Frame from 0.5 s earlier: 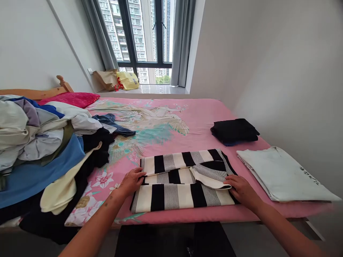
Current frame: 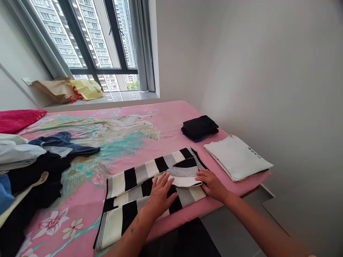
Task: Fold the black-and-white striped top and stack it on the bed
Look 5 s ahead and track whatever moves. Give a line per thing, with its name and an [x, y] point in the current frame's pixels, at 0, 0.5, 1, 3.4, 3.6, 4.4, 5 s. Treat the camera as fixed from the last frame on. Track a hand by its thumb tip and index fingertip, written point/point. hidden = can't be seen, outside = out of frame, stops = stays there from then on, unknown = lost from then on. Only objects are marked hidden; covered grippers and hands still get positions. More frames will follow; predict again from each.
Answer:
black-and-white striped top: [153, 194] [153, 188] [158, 193] [188, 177] stops
left hand: [173, 194]/[174, 180] [173, 173]/[170, 164] [166, 178]/[162, 167] [193, 152]/[189, 154] [192, 150]/[189, 152] [198, 164]/[192, 151] [196, 185]/[195, 168]
right hand: [205, 183]/[196, 182] [176, 158]/[179, 152] [177, 159]/[183, 152] [210, 180]/[203, 178] unknown

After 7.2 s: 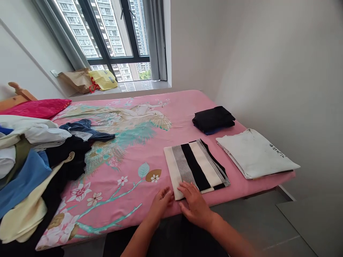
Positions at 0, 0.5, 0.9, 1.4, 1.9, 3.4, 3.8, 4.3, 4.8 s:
black-and-white striped top: [196, 166] [192, 169] [190, 170] [147, 115] [154, 158] [159, 176] [159, 175] [162, 192] [163, 198]
left hand: [174, 191]/[174, 189] [184, 192]/[180, 195] unknown
right hand: [182, 202]/[177, 187] [173, 153]/[167, 147] [170, 153]/[166, 152] [170, 106]/[172, 103] [183, 166]/[179, 164] [192, 185]/[195, 192] [185, 180]/[190, 187] [192, 198]/[197, 203] [201, 215]/[198, 214]

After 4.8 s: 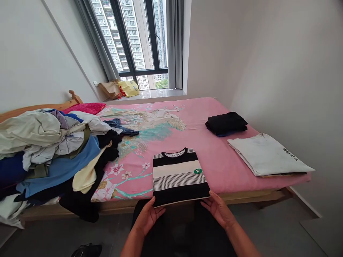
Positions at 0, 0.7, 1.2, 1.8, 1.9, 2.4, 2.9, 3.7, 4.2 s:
black-and-white striped top: [180, 177] [183, 175] [267, 160] [284, 134] [280, 134] [289, 131] [285, 138] [281, 138] [287, 137]
left hand: [156, 197]/[159, 194] [162, 191]/[159, 189] [210, 173]/[209, 170] [263, 152]/[255, 151] [261, 151]/[254, 153] [262, 140]/[256, 137] [256, 142]/[254, 143] [243, 133]/[242, 131] [271, 159]/[261, 158]
right hand: [210, 191]/[208, 192] [203, 179]/[201, 179] [289, 155]/[282, 154] [302, 143]/[300, 141] [299, 146]/[297, 145] [305, 140]/[304, 139] [307, 153]/[309, 153] [306, 153]/[305, 156] [305, 154]/[307, 156]

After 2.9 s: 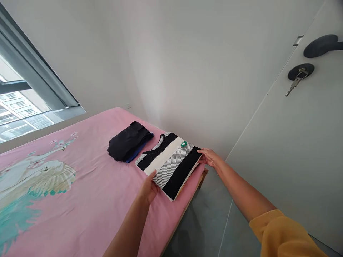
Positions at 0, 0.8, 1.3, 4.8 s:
black-and-white striped top: [169, 163] [168, 162] [169, 163] [161, 202]
left hand: [157, 170]/[158, 170] [146, 160]/[144, 158] [174, 189]/[168, 191] unknown
right hand: [197, 151]/[198, 150] [196, 152]/[197, 153] [196, 152]/[198, 152] outside

